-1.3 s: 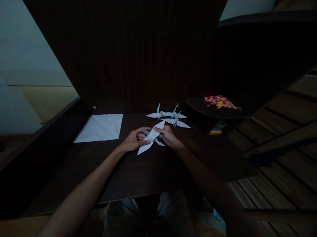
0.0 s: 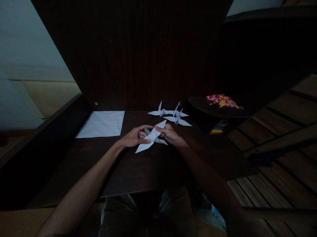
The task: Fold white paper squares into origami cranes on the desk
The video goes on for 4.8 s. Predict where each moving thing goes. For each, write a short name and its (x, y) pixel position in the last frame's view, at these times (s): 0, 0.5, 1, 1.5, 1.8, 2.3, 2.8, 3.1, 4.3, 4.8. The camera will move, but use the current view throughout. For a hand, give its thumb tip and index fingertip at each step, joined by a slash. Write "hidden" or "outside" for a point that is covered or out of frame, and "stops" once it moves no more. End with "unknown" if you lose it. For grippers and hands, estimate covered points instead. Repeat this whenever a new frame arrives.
white origami crane: (153, 136) (148, 126) (148, 126) (150, 128) (148, 129) (149, 129) (148, 129) (147, 130) (148, 126) (152, 130)
left hand: (151, 143)/(154, 129) (149, 131)/(146, 122) (150, 129)/(144, 124) (146, 128)/(144, 128) (144, 127)/(142, 130) (144, 127)/(143, 127) (144, 126)/(144, 126) (143, 125)/(142, 127) (149, 130)/(144, 119) (152, 135)/(150, 121)
right hand: (155, 127)/(157, 131) (162, 120)/(161, 121) (153, 126)/(154, 127) (154, 126)/(156, 127) (152, 127)/(155, 128) (153, 128)/(154, 129) (152, 128)/(153, 130) (152, 129)/(153, 131) (154, 127)/(153, 127) (154, 125)/(154, 125)

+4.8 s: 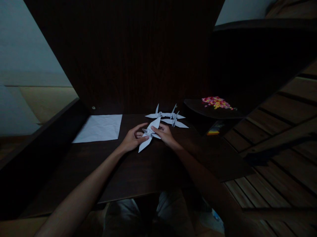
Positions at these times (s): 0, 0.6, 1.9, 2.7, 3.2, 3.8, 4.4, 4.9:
white origami crane: (149, 133) (149, 135) (150, 135) (150, 135) (143, 127) (144, 133) (135, 122) (145, 134)
left hand: (149, 138)/(147, 124) (147, 142)/(150, 128) (147, 139)/(149, 128) (148, 140)/(148, 128) (144, 132)/(139, 123) (144, 136)/(141, 126) (133, 127)/(136, 120) (142, 136)/(144, 127)
right hand: (151, 128)/(152, 127) (151, 130)/(152, 132) (152, 127)/(154, 132) (153, 126)/(156, 132) (154, 129)/(154, 129) (148, 134)/(150, 138) (151, 133)/(155, 142) (154, 124)/(153, 128)

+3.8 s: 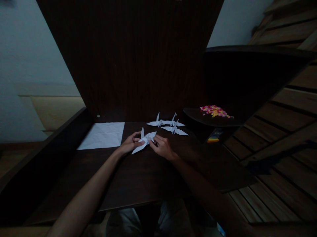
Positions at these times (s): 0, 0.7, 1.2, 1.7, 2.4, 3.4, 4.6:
white origami crane: (146, 140) (138, 130) (147, 141) (150, 144) (146, 139) (157, 132) (159, 130)
left hand: (146, 143)/(143, 134) (136, 135)/(138, 127) (144, 143)/(145, 134) (147, 147)/(148, 137) (144, 142)/(144, 135) (141, 134)/(143, 135) (141, 135)/(141, 134)
right hand: (150, 141)/(151, 145) (152, 140)/(156, 149) (155, 132)/(155, 135) (153, 134)/(153, 136) (164, 129)/(160, 128) (159, 133)/(158, 136) (161, 134)/(163, 133)

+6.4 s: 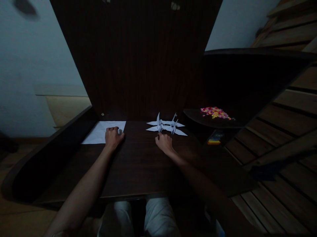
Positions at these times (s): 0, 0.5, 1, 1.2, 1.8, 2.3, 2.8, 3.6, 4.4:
white paper square: (105, 132) (105, 132) (106, 131) (113, 134) (125, 139) (120, 142) (124, 135) (133, 140) (130, 149)
left hand: (123, 133)/(119, 129) (120, 132)/(114, 128) (119, 130)/(116, 131) (124, 131)/(122, 132) (115, 133)/(109, 127) (115, 134)/(115, 129) (113, 133)/(115, 128) (121, 130)/(120, 131) (121, 130)/(123, 129)
right hand: (158, 137)/(158, 136) (158, 138)/(158, 137) (145, 141)/(145, 142) (139, 143)/(138, 141) (141, 143)/(141, 138) (141, 142)/(141, 139) (139, 142)/(142, 135) (148, 139)/(147, 138) (141, 148)/(139, 139)

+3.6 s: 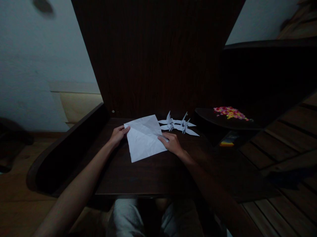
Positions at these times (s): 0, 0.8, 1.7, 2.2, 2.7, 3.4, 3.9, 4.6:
white paper square: (145, 138) (143, 147) (147, 148) (143, 142) (142, 142) (149, 141) stops
left hand: (132, 128)/(130, 128) (132, 128)/(134, 127) (142, 131)/(140, 133) (136, 126)/(135, 127) (135, 127)/(134, 128) (144, 134)/(142, 128) (150, 146)/(148, 125) (151, 148)/(150, 126)
right hand: (159, 137)/(157, 137) (152, 146)/(150, 137) (150, 144)/(152, 144) (152, 144)/(151, 146) (153, 151)/(151, 150) (151, 141)/(151, 142) (153, 142)/(152, 141) (153, 154)/(150, 149)

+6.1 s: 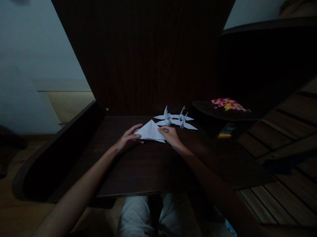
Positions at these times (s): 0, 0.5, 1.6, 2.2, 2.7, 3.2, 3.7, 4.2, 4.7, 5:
white paper square: (150, 132) (149, 134) (149, 132) (148, 139) (146, 137) (146, 137) (145, 135) (145, 139) (145, 136) (144, 137)
left hand: (140, 136)/(144, 125) (138, 129)/(138, 126) (137, 130)/(137, 125) (139, 131)/(135, 123) (147, 142)/(146, 139) (143, 136)/(144, 138) (140, 134)/(143, 132) (144, 137)/(143, 135) (147, 142)/(148, 137) (146, 141)/(145, 142)
right hand: (158, 129)/(158, 131) (157, 129)/(156, 132) (157, 132)/(155, 130) (154, 135)/(154, 128) (154, 133)/(155, 131) (156, 133)/(155, 130) (157, 133)/(155, 130) (157, 130)/(157, 131) (153, 134)/(156, 132) (151, 138)/(150, 136)

